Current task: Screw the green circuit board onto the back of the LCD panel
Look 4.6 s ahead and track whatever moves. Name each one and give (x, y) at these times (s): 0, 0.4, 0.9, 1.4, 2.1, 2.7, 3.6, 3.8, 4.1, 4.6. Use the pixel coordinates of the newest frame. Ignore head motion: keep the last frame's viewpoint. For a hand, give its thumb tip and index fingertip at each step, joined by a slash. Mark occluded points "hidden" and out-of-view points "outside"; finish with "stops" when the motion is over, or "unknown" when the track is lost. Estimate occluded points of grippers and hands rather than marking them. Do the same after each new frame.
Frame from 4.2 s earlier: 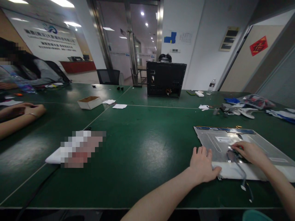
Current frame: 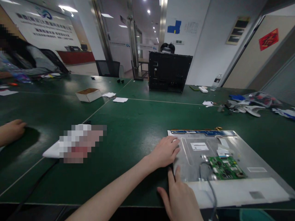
silver LCD panel: (219, 167) (199, 165) (173, 165) (160, 166) stops
green circuit board: (226, 168) (226, 168) (226, 168) (226, 168) (226, 168) (226, 168) (226, 168) (226, 168) (161, 166) (161, 166)
left hand: (179, 149)/(181, 144) (169, 150)/(170, 142) (145, 150)/(148, 140) (140, 145)/(138, 139) (139, 144)/(139, 139) (142, 150)/(145, 150) (143, 146)/(145, 146) (141, 158)/(142, 161) (140, 171)/(141, 169) (139, 168)/(142, 171)
right hand: (164, 187)/(168, 170) (130, 201)/(138, 174) (150, 192)/(150, 174) (200, 178)/(197, 168) (190, 170)/(187, 161) (184, 156)/(181, 159) (149, 147)/(147, 140) (154, 145)/(151, 142) (161, 147)/(157, 146) (161, 148)/(158, 148)

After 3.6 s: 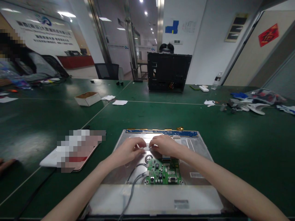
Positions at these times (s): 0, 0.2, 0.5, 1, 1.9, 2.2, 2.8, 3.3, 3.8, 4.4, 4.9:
green circuit board: (164, 171) (164, 171) (163, 171) (163, 171) (164, 171) (164, 171) (163, 171) (163, 172) (161, 161) (163, 155) (163, 158)
orange-handled screwdriver: hidden hidden hidden hidden hidden hidden hidden (214, 160) (199, 159) (184, 159) (185, 162)
left hand: (144, 151)/(146, 151) (142, 165)/(143, 168) (141, 179)/(142, 177) (140, 175)/(143, 178) (135, 173)/(144, 175) (138, 173)/(142, 177) (146, 146)/(148, 147) (155, 143)/(153, 145) (147, 155)/(153, 155) (150, 160)/(149, 163) (148, 158)/(151, 160)
right hand: (150, 152)/(148, 144) (155, 150)/(153, 146) (163, 151)/(158, 151) (163, 152)/(160, 152) (164, 154)/(162, 153) (164, 153)/(162, 153) (171, 150)/(167, 149) (183, 171)/(171, 162) (178, 165)/(174, 162) (176, 158)/(176, 161) (178, 161)/(174, 162)

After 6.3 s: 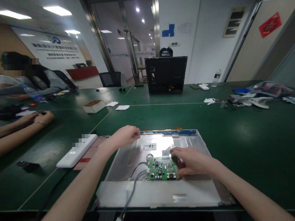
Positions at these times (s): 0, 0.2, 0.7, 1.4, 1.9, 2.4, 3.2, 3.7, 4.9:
orange-handled screwdriver: (179, 161) (179, 162) (180, 163) (180, 162) (178, 161) (181, 159) (205, 146) hidden (183, 149)
small dark screw: hidden hidden hidden hidden hidden hidden hidden (150, 146) (151, 157)
left hand: (140, 137)/(139, 140) (154, 135)/(152, 140) (152, 139)/(147, 142) (148, 161)/(150, 147) (150, 176)/(155, 153) (151, 176)/(154, 155) (150, 144)/(150, 142) (148, 146)/(148, 147) (149, 159)/(150, 158)
right hand: (176, 177)/(171, 160) (175, 179)/(172, 160) (176, 180)/(173, 161) (176, 179)/(170, 156) (176, 178)/(170, 158) (179, 173)/(172, 156) (189, 132)/(186, 128) unknown

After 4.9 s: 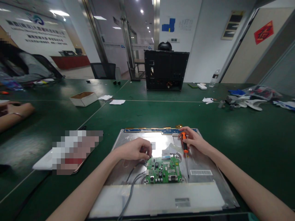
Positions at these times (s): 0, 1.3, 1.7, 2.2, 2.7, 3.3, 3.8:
orange-handled screwdriver: (185, 149) (149, 134) (148, 137) (149, 139) (146, 144) (146, 144) (149, 143)
right hand: (182, 141)/(180, 132) (147, 140)/(142, 130) (148, 142)/(142, 133) (146, 144)/(141, 134) (149, 148)/(135, 140) (148, 150)/(140, 140) (149, 146)/(145, 142)

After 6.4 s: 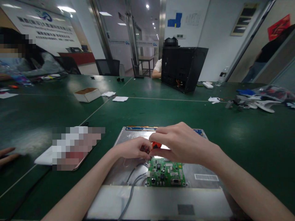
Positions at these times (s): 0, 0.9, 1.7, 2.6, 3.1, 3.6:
right hand: (151, 152)/(155, 147) (155, 150)/(152, 146) (157, 150)/(154, 146) (158, 150)/(152, 147) (152, 148)/(155, 145) (158, 151)/(153, 150)

